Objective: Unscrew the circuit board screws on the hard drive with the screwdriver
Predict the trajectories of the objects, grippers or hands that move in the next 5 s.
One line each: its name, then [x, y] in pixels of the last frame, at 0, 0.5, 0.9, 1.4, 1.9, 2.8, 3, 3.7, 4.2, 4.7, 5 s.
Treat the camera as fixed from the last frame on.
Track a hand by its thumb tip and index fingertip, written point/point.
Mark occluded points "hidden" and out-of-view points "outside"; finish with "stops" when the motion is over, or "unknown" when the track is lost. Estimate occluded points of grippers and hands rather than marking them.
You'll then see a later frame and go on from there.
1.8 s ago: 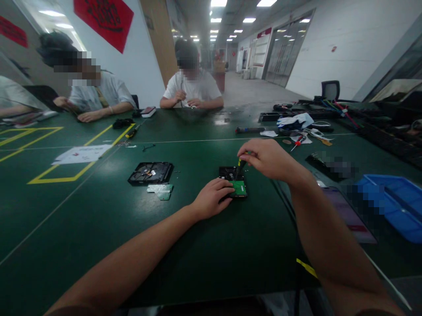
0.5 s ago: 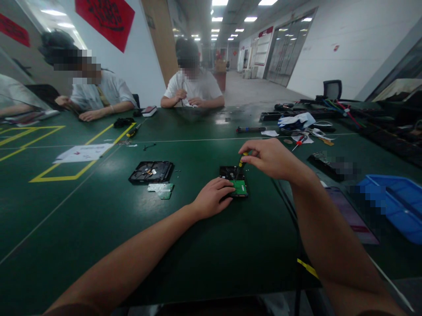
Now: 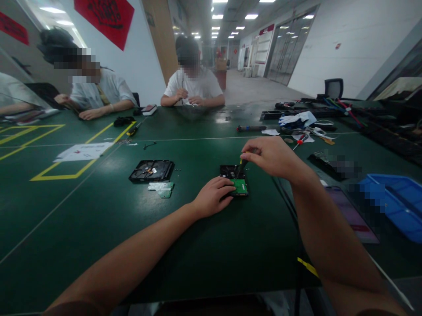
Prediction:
left hand: [232, 198]/[238, 190] [232, 198]/[238, 190] [232, 198]/[238, 191] [232, 198]/[238, 190] [232, 198]/[238, 190] [225, 185]/[228, 186] [228, 188]/[224, 191] [233, 198]/[235, 189] stops

